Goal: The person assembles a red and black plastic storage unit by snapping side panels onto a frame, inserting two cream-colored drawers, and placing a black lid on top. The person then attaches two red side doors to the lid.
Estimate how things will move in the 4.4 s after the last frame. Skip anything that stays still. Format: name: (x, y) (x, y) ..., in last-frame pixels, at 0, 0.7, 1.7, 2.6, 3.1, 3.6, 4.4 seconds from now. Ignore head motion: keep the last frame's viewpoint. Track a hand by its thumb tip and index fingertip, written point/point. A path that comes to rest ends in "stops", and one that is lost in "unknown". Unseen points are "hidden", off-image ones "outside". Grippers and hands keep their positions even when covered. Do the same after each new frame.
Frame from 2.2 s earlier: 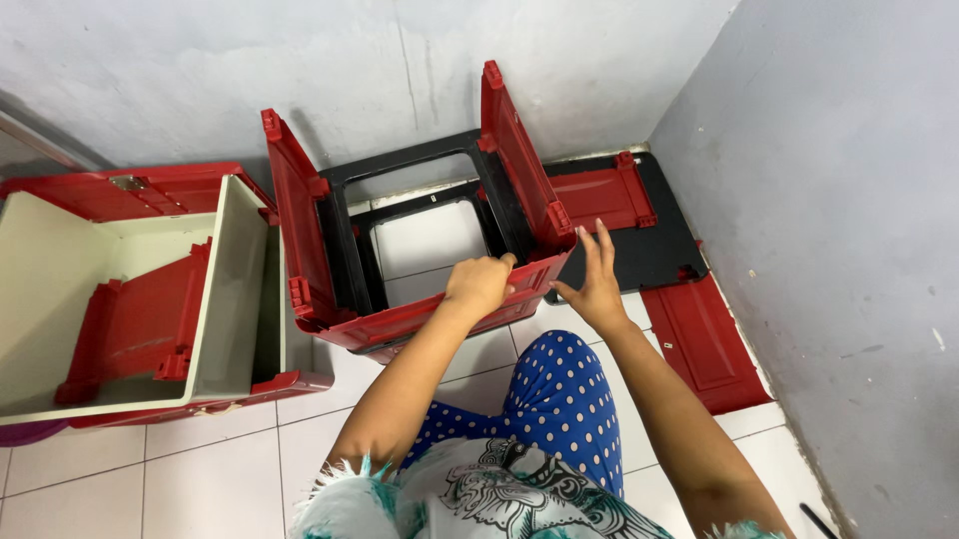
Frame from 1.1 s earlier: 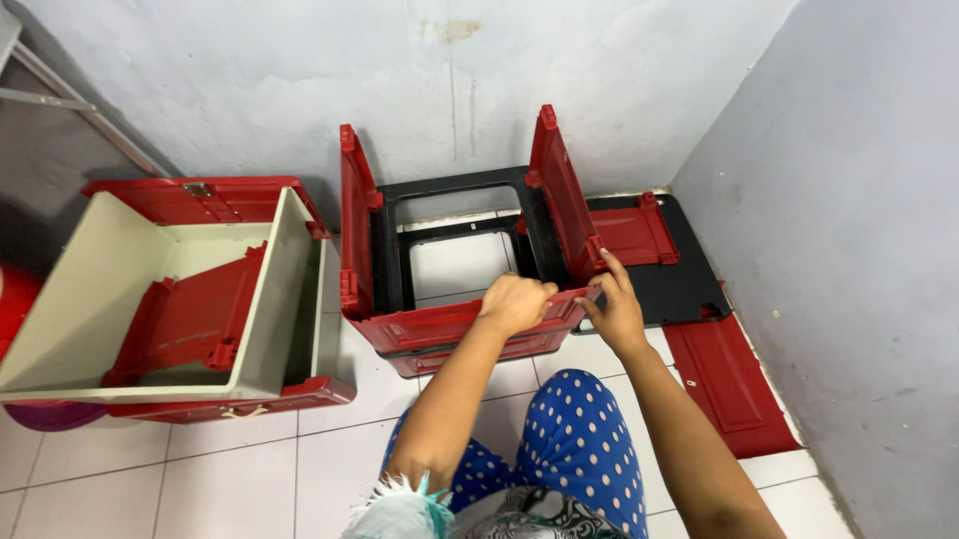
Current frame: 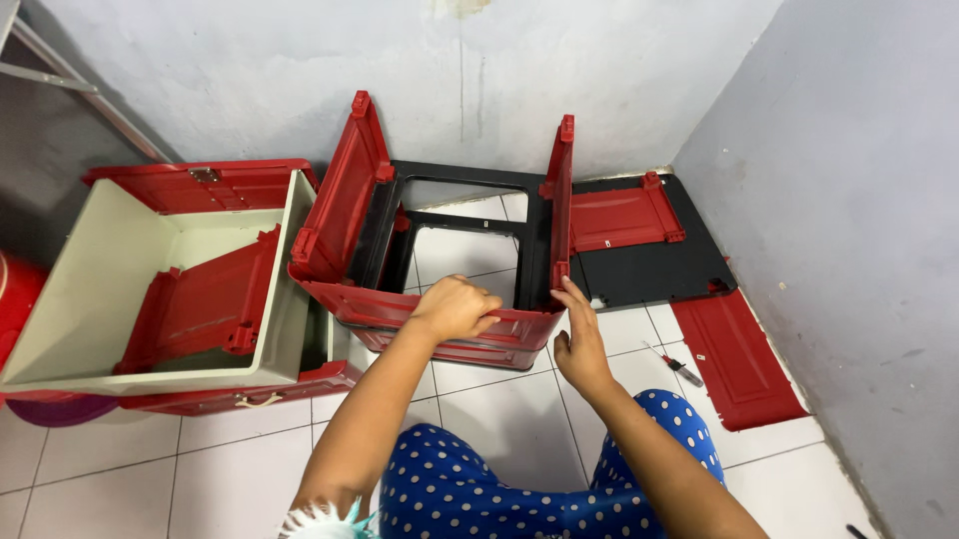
red and black storage unit frame: (447, 252) (433, 238) (440, 248) stops
left hand: (494, 321)/(484, 312) (547, 307)/(531, 295) (537, 340)/(537, 335) (534, 311)/(534, 313) (533, 313)/(533, 319) (531, 314)/(531, 318) (534, 308)/(530, 312)
right hand: (566, 339)/(553, 295) (536, 278)/(532, 277) (540, 269)/(537, 268) stops

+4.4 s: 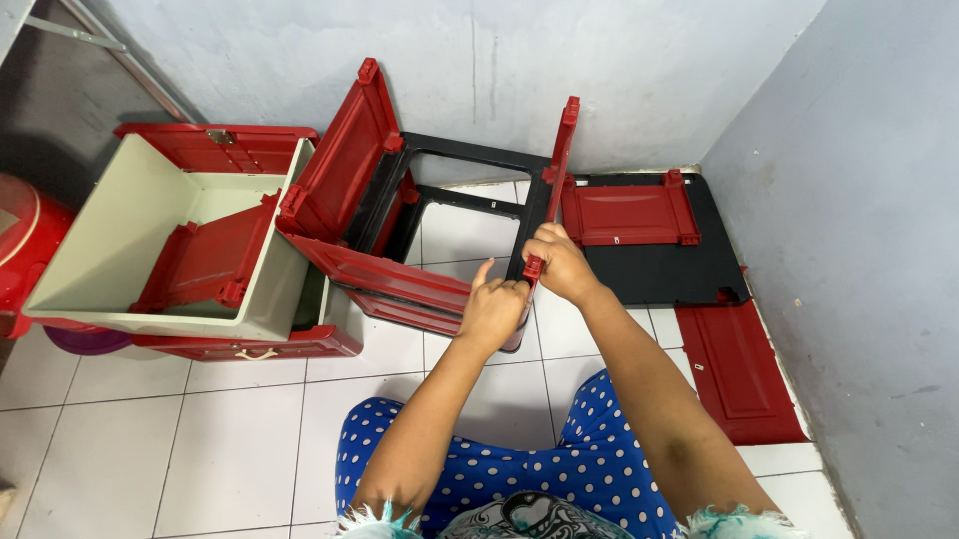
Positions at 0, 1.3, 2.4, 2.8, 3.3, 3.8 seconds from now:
red and black storage unit frame: (437, 225) (434, 227) (443, 246) (433, 246) (444, 224) (446, 219)
left hand: (521, 299)/(516, 303) (551, 276)/(532, 234) (505, 346)/(506, 302) (437, 351)/(447, 305) (392, 301)/(335, 274) (394, 301)/(354, 290)
right hand: (535, 262)/(531, 260) (556, 249)/(547, 230) (606, 213)/(600, 202) (599, 257)/(587, 246) (565, 266)/(564, 222) (566, 260)/(577, 232)

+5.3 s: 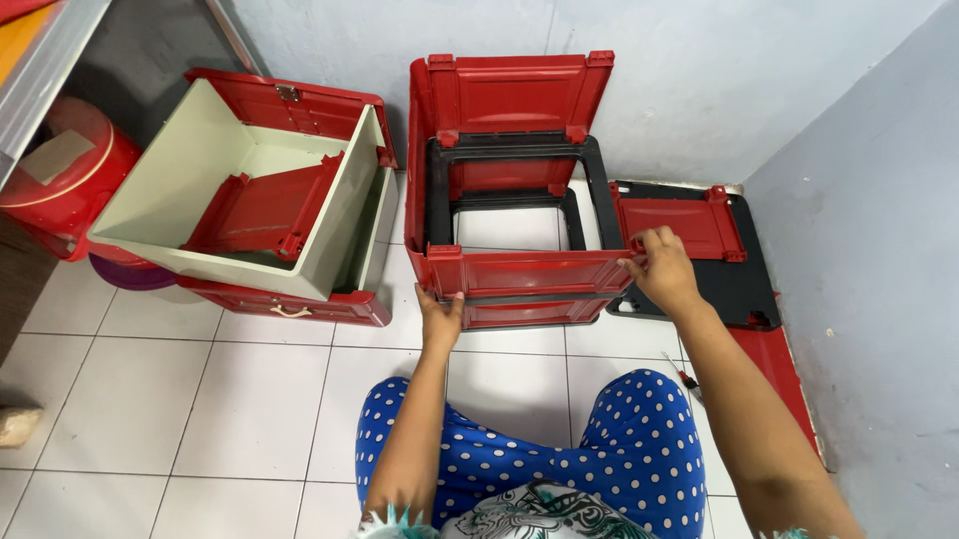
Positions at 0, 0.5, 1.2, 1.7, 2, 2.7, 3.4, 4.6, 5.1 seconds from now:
red and black storage unit frame: (517, 202) (508, 225) (501, 224) (503, 220) (508, 222) (522, 215) (531, 193) (539, 179) (536, 165)
left hand: (463, 294)/(415, 282) (472, 269)/(414, 267) (516, 310)/(447, 275) (500, 317)/(453, 269) (449, 295)/(426, 250) (418, 239)/(415, 207) (431, 206)/(441, 177) (438, 198)/(446, 167) (447, 198)/(441, 164)
right hand: (621, 263)/(636, 240) (574, 328)/(579, 306) (595, 221)/(608, 187) (646, 198)/(658, 160) (652, 224)/(666, 190) (643, 267)/(667, 226) (652, 238)/(676, 202) (645, 230)/(668, 190) (556, 206)/(559, 172)

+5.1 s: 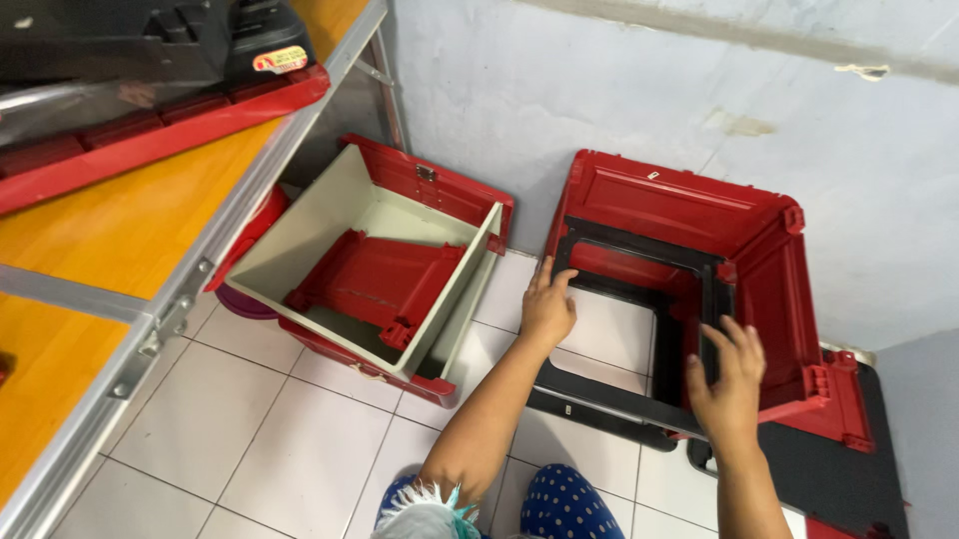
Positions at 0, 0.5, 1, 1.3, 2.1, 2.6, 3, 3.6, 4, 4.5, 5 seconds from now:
red plastic side panel: (375, 284) (373, 265) (390, 252) (466, 224) (891, 467) (800, 451) (794, 443) stops
cream drawer with red front and lock: (372, 258) (372, 258) (372, 258) (372, 258) (372, 258) (372, 258) (372, 258) (372, 258) (372, 258) (389, 242) (376, 249)
left hand: (566, 304)/(570, 270) (424, 303)/(390, 276) (404, 293)/(371, 276) (438, 305)/(403, 269) (763, 505)/(782, 473) (732, 497)/(741, 473) (674, 464)/(690, 434) (566, 401)/(579, 365) (414, 301)/(377, 264) (364, 322)/(324, 307) (358, 352)/(318, 328)
right hand: (691, 361)/(704, 328) (455, 248)/(455, 230) (453, 214)/(452, 202) (538, 224)/(547, 196) outside (829, 532)/outside (732, 504)/(755, 483) (609, 389)/(610, 358) (455, 296)/(472, 276) (444, 287)/(460, 274) (443, 301)/(463, 271)

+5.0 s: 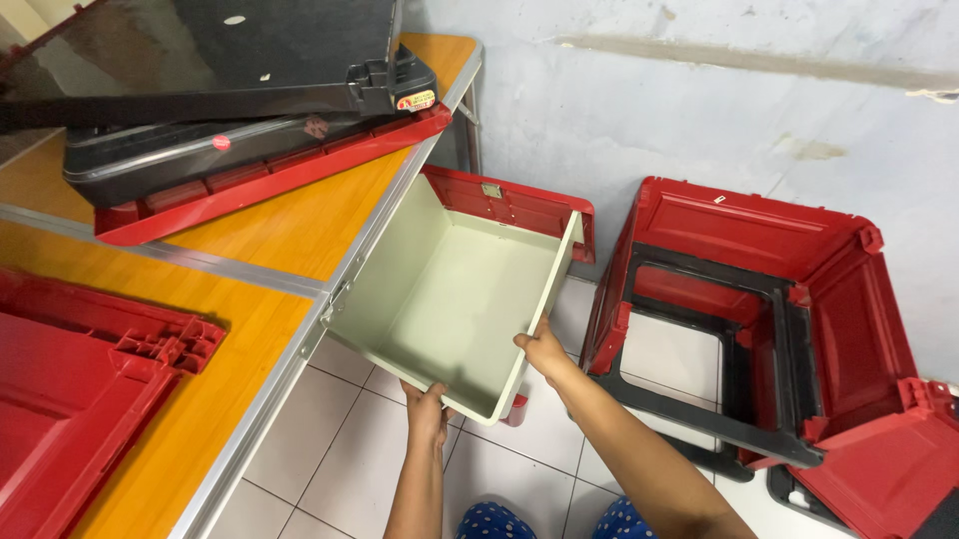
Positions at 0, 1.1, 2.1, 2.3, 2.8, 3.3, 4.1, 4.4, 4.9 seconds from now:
cream drawer with red front and lock: (457, 292) (496, 354) (608, 395) (656, 420) (772, 507) (806, 536) outside outside (765, 472)
left hand: (443, 388)/(403, 365) (457, 502)/(422, 452) (466, 522)/(453, 458) (494, 513)/(491, 444) (588, 479)/(620, 411) (716, 401)/(771, 367) outside outside outside
right hand: (516, 339)/(532, 309) (580, 478)/(618, 415) (829, 389)/(795, 347) (896, 466)/(894, 406) outside outside outside outside outside

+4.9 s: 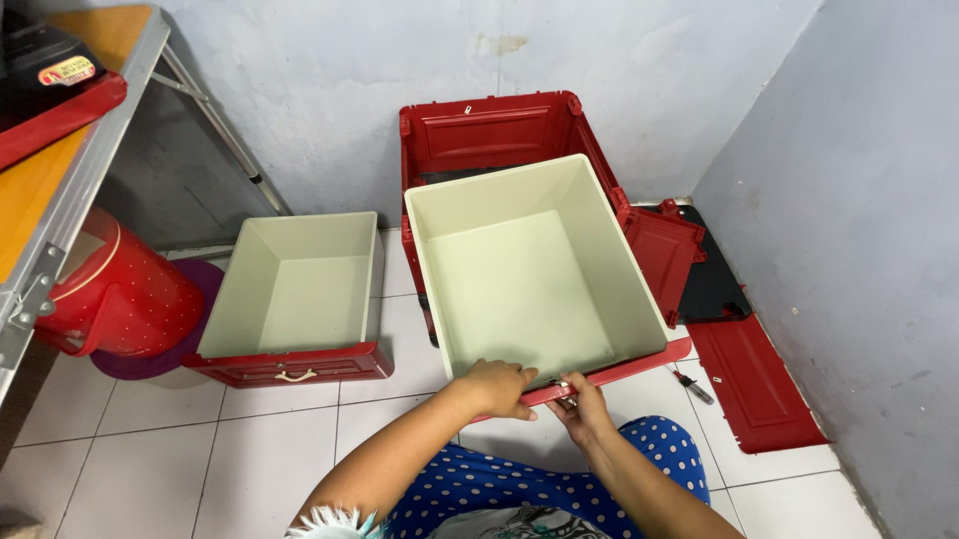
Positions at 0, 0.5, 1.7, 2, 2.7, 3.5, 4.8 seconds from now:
cream drawer with red front and lock: (536, 287) (527, 253) (506, 199) (501, 193) (501, 187) stops
left hand: (530, 420)/(529, 375) (477, 343)/(497, 315) (466, 269)/(468, 242) (465, 260)/(468, 235) (466, 259)/(468, 233) (411, 262)/(425, 219) (402, 256)/(413, 221)
right hand: (566, 374)/(562, 374) (575, 347)/(583, 325) (570, 282)/(559, 231) (568, 274)/(557, 224) (582, 256)/(556, 224) (617, 237)/(611, 207) (607, 243)/(605, 216)

